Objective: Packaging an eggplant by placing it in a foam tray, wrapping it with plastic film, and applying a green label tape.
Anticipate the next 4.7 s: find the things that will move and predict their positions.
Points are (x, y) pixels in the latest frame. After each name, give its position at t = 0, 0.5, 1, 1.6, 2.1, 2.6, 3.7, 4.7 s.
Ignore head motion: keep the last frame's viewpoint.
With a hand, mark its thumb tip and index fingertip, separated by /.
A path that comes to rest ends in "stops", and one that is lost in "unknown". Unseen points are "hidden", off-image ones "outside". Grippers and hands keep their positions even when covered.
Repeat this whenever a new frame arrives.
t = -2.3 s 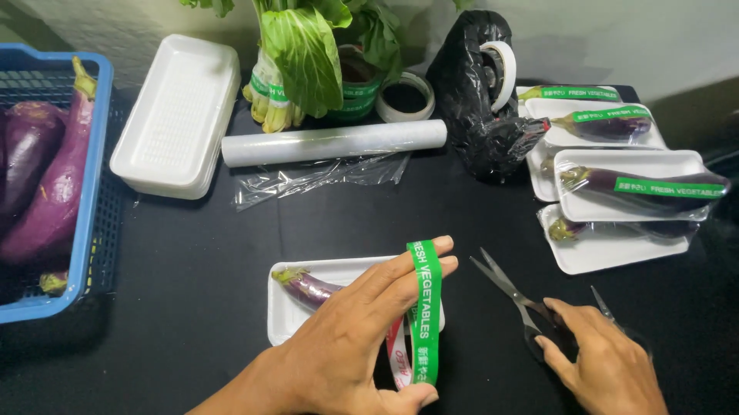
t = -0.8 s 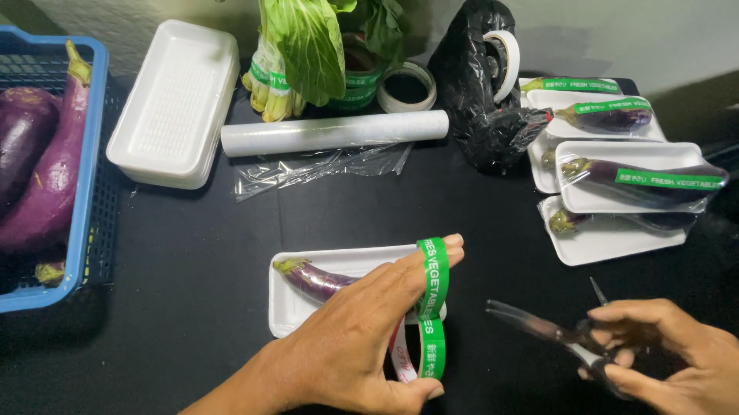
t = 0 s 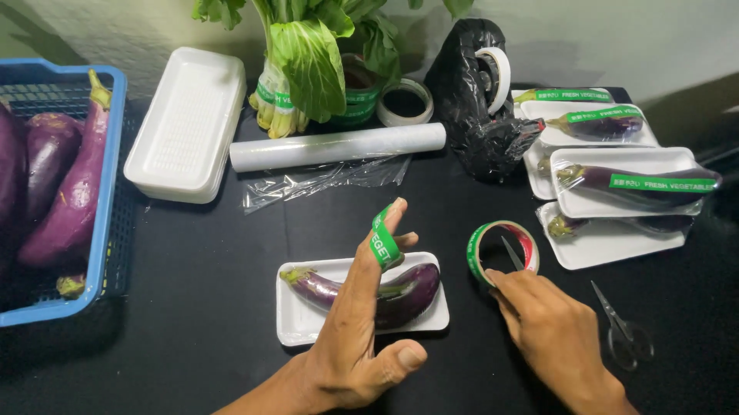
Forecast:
green label strip: (385, 242) (398, 255) (444, 238) (459, 291) (428, 318) (379, 300) (380, 296) (371, 296)
left hand: (419, 348)/(395, 217) (418, 341)/(400, 223) (441, 325)/(455, 288) (408, 266)/(451, 299) (352, 297)/(346, 313) (328, 303)/(328, 317) (376, 387)/(358, 296) (416, 371)/(408, 290)
right hand: (497, 294)/(488, 274) (417, 279)/(412, 288) (468, 215)/(491, 254) (488, 280)/(505, 318) (504, 319)/(539, 354) (426, 290)/(455, 300) (419, 295)/(452, 303) (420, 298)/(468, 293)

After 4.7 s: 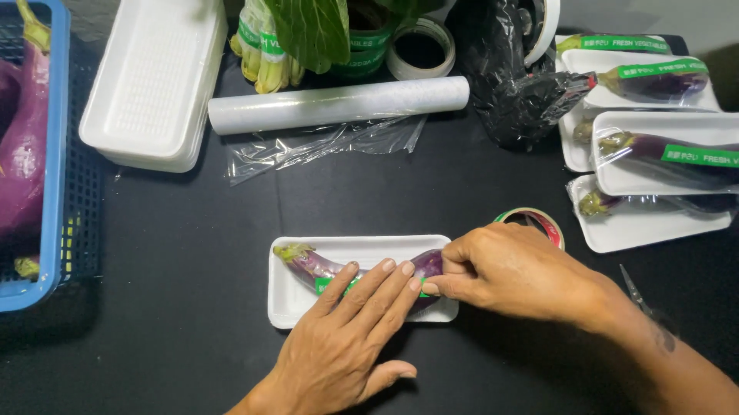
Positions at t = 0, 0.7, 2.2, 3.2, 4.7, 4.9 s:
wrapped eggplant in foam tray: (363, 280) (366, 281) outside (689, 98) stops
green label strip: (375, 286) (392, 287) outside (726, 90) stops
left hand: (424, 372)/(418, 282) (374, 353)/(377, 281) (331, 292)/(327, 250) (340, 283)/(339, 252) (327, 201)/(340, 197) (333, 196)/(346, 192)
right hand: (429, 285)/(485, 283) (445, 332)/(435, 291) outside (700, 108)/(693, 88) (343, 203)/(347, 214) (447, 222)/(446, 211)

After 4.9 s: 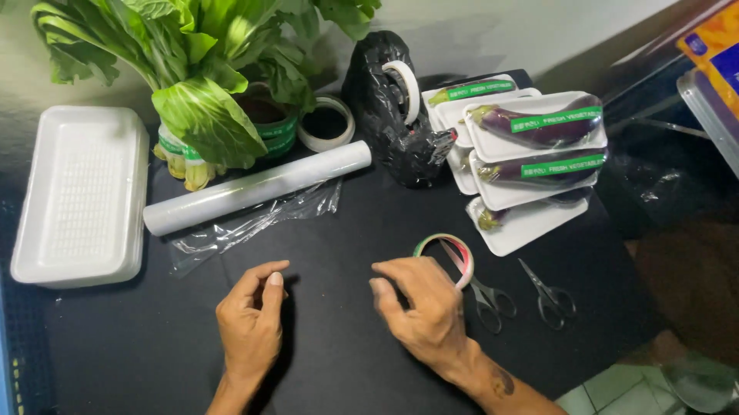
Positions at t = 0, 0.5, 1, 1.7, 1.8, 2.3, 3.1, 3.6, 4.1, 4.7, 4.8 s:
large black-handled scissors: (482, 293) (511, 307) (494, 273) (521, 317) stops
plastic film roll: (257, 188) (257, 188) (257, 188) (257, 188) (257, 188) (260, 187) (258, 187) (261, 192) (282, 230) (277, 259) (277, 253)
left hand: (274, 276)/(286, 267) (292, 297)/(301, 280) (431, 330)/(442, 287) (201, 262)/(181, 236) (204, 237)/(185, 205) (207, 223)/(196, 193) (210, 227)/(193, 194) (231, 225)/(210, 195) (209, 283)/(182, 242) (204, 313)/(180, 273) (207, 308)/(184, 270)
right hand: (379, 279)/(377, 270) (511, 324)/(517, 317) (491, 280)/(488, 260) (328, 230)/(345, 217) (323, 225)/(339, 219) (354, 221)/(360, 228) (355, 219)/(354, 225) (364, 204)/(358, 193) (394, 249)/(380, 262) (400, 265)/(398, 274) (408, 267)/(412, 279)

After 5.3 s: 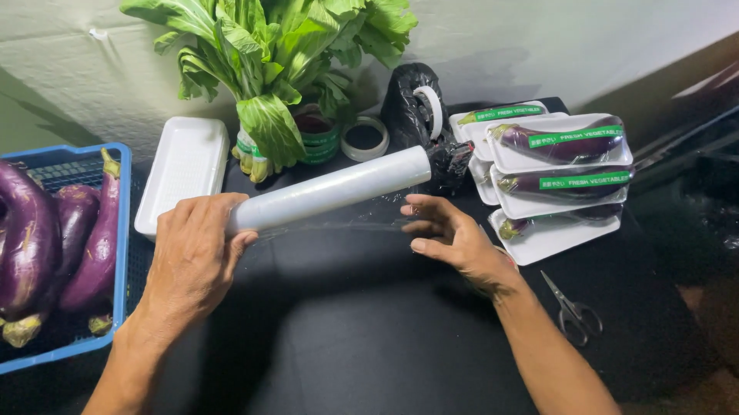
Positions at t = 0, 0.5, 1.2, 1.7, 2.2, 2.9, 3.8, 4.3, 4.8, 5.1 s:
plastic film roll: (309, 197) (331, 192) (351, 268) (344, 233) (344, 230) (344, 228) (332, 204) (329, 229) (332, 252) (329, 252)
left hand: (255, 230)/(245, 201) (272, 228)/(260, 201) (272, 301)/(273, 270) (294, 246)/(281, 213) (269, 278)/(268, 282) (253, 297)/(258, 296) (188, 176)/(195, 186) (239, 323)/(236, 320) (235, 361)/(246, 362) (271, 341)/(285, 325)
right hand: (410, 248)/(409, 198) (413, 250)/(405, 212) (451, 291)/(455, 294) (413, 265)/(415, 270) (429, 259)/(430, 264) (440, 247)/(439, 262) (432, 139)/(434, 147) (439, 241)/(448, 259) (433, 289)/(443, 307) (440, 297)/(432, 289)

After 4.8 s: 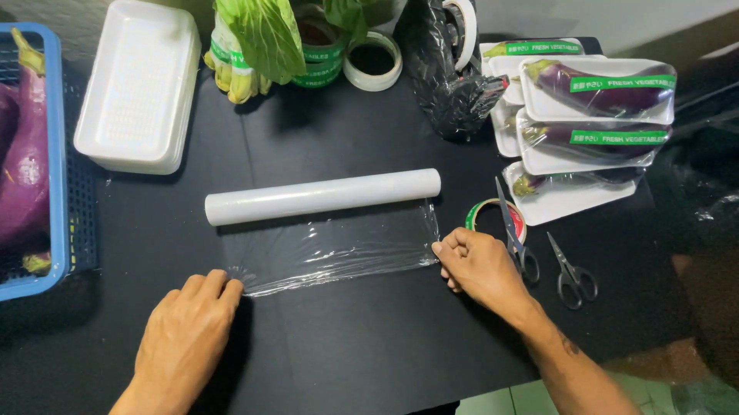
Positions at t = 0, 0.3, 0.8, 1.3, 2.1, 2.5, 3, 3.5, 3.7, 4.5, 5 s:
plastic film roll: (323, 196) (322, 196) (319, 191) (319, 191) (319, 191) (319, 191) (319, 191) (319, 191) (319, 191) (319, 191) (318, 179)
left hand: (210, 309)/(223, 311) (253, 293)/(270, 275) (384, 251)/(405, 234) (390, 263)/(411, 231) (390, 261)/(409, 231) (389, 262)/(421, 232) (390, 263)/(419, 233) (388, 263)/(414, 233) (390, 262)/(414, 232) (233, 255)/(208, 221) (271, 195)/(277, 166)
right hand: (436, 246)/(445, 265) (445, 255)/(436, 246) (431, 272)/(428, 270) (437, 249)/(435, 251) (431, 253)/(426, 249) (418, 249)/(415, 251) (412, 246)/(408, 251) (433, 257)/(429, 268) (444, 262)/(439, 274) (450, 269)/(440, 275) (444, 263)/(450, 278)

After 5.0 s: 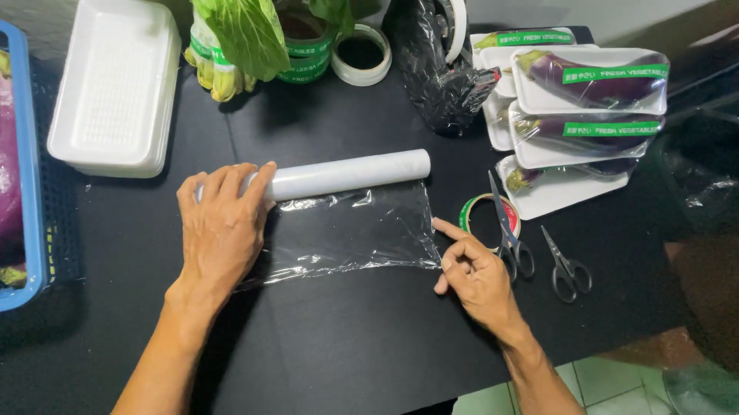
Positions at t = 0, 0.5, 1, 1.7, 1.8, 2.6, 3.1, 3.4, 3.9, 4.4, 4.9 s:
plastic film roll: (312, 179) (315, 182) (314, 192) (319, 198) (319, 198) (319, 198) (320, 197) (319, 202) (333, 265) (343, 306) (345, 315)
left hand: (264, 196)/(269, 166) (200, 252)/(189, 242) (225, 299)/(229, 305) (306, 336)/(314, 325) (357, 347)/(372, 322) (229, 321)/(186, 289) (226, 294)/(230, 294) (217, 307)/(221, 307) (230, 382)/(246, 374) (245, 412)/(254, 404) outside
right hand: (443, 261)/(448, 276) (455, 255)/(444, 265) (454, 256)/(446, 271) (457, 267)/(449, 283) (458, 264)/(448, 281) (455, 263)/(452, 279) (455, 259)/(450, 275) (460, 268)/(458, 288) (481, 331)/(484, 343) (484, 373)/(483, 384) (478, 373)/(483, 377)

